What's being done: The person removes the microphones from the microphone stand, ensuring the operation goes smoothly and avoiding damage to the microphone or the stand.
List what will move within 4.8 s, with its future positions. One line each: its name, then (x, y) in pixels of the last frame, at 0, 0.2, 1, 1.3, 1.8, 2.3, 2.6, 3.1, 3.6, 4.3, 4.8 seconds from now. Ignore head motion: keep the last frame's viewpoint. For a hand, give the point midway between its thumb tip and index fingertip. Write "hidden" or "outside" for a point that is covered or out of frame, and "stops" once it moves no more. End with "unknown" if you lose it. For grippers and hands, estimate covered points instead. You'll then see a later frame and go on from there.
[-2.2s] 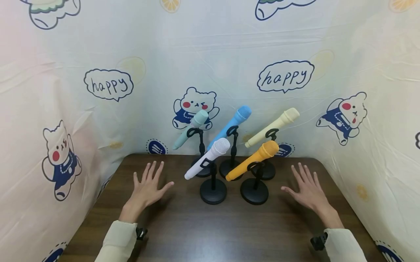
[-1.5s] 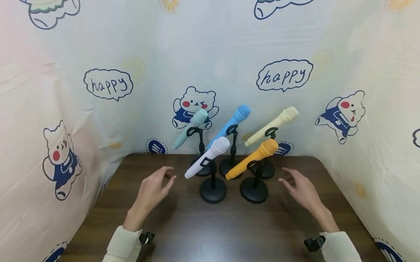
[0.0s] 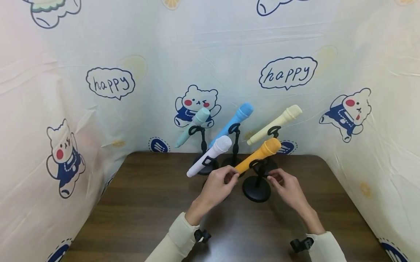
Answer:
orange microphone: (255, 158) (255, 158) (256, 158) (256, 157) (256, 157) (257, 158) (257, 159) (255, 162) (253, 168) (245, 176) (237, 180)
black microphone stand with round base: (257, 182) (257, 182) (258, 182) (258, 182) (257, 182) (257, 184) (257, 186) (255, 192) (252, 196) (246, 204) (240, 209)
left hand: (233, 175) (239, 173) (249, 159) (253, 158) (254, 157) (253, 159) (253, 161) (250, 165) (248, 170) (241, 178) (233, 183)
right hand: (263, 177) (263, 177) (257, 168) (254, 170) (253, 172) (253, 172) (253, 174) (251, 180) (248, 185) (241, 194) (233, 198)

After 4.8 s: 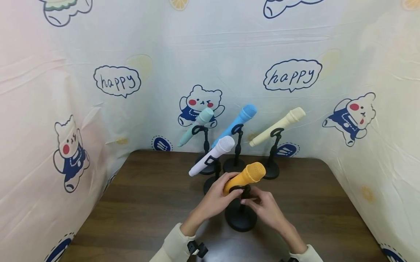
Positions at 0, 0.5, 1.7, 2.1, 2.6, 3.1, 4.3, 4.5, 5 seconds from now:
orange microphone: (240, 180) (235, 182) (233, 183) (232, 184) stops
left hand: (236, 182) (232, 184) (230, 185) (229, 186) (227, 189) (228, 190) (226, 185) (226, 182) (228, 175)

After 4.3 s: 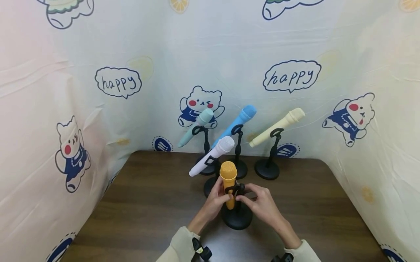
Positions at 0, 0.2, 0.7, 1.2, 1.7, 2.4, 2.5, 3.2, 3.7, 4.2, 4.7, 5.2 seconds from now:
orange microphone: (229, 185) (229, 185) (229, 185) (229, 185) (229, 184) (229, 183) (229, 182) (229, 180) (228, 177) (228, 173) (228, 169) (228, 165)
left hand: (226, 185) (226, 182) (228, 175) (229, 176) (229, 175) (229, 173) (230, 173) (230, 171) (230, 167) (229, 163) (229, 157) (230, 153)

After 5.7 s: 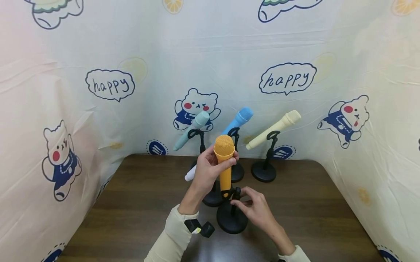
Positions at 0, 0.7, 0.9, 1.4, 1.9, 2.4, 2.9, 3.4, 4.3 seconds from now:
orange microphone: (225, 165) (218, 158) (208, 153) (194, 155) (172, 161) (155, 165) (147, 174) (142, 181) (135, 191)
black microphone stand with round base: (233, 211) (233, 210) (233, 211) (232, 210) (232, 211) (232, 210) (232, 211) (236, 210) (245, 206)
left hand: (227, 152) (216, 140) (206, 134) (193, 134) (164, 137) (153, 147) (145, 159) (143, 165) (138, 173)
right hand: (227, 200) (227, 200) (227, 200) (227, 200) (226, 200) (225, 203) (226, 204) (230, 203) (240, 198)

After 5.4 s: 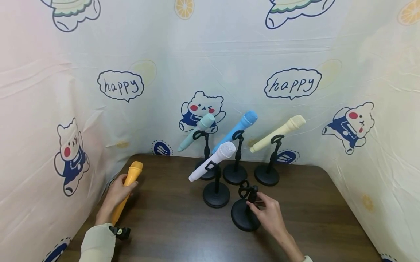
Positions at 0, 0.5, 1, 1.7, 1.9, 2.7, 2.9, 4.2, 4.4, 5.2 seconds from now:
orange microphone: (126, 192) (123, 191) (120, 192) (120, 193) (120, 194) (118, 194) stops
black microphone stand with round base: (248, 207) (248, 208) (248, 208) (248, 208) (248, 208) (248, 208) (248, 207) (249, 208) (250, 208) (261, 202)
left hand: (125, 179) (121, 180) (118, 182) (120, 183) (120, 183) (118, 183) (117, 183) (118, 180) (124, 177) (156, 175)
right hand: (243, 201) (243, 201) (243, 200) (242, 200) (242, 200) (242, 201) (242, 201) (243, 201) (244, 200) (258, 193)

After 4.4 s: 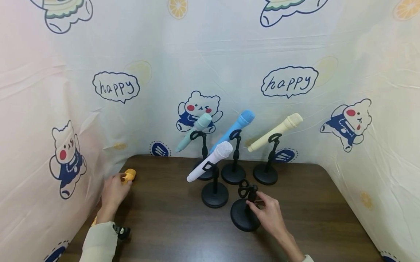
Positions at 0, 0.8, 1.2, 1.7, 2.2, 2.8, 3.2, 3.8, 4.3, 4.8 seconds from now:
black microphone stand with round base: (248, 207) (259, 201) (267, 195) (276, 191) (284, 189) (298, 187) (307, 186) (319, 185) (324, 185) (327, 185)
left hand: (121, 179) (153, 176) (172, 177) (195, 183) (204, 182) (210, 177) stops
right hand: (242, 200) (256, 193) (265, 188) (274, 183) (282, 182) (296, 178) (306, 178) (318, 177) (325, 178) (328, 178)

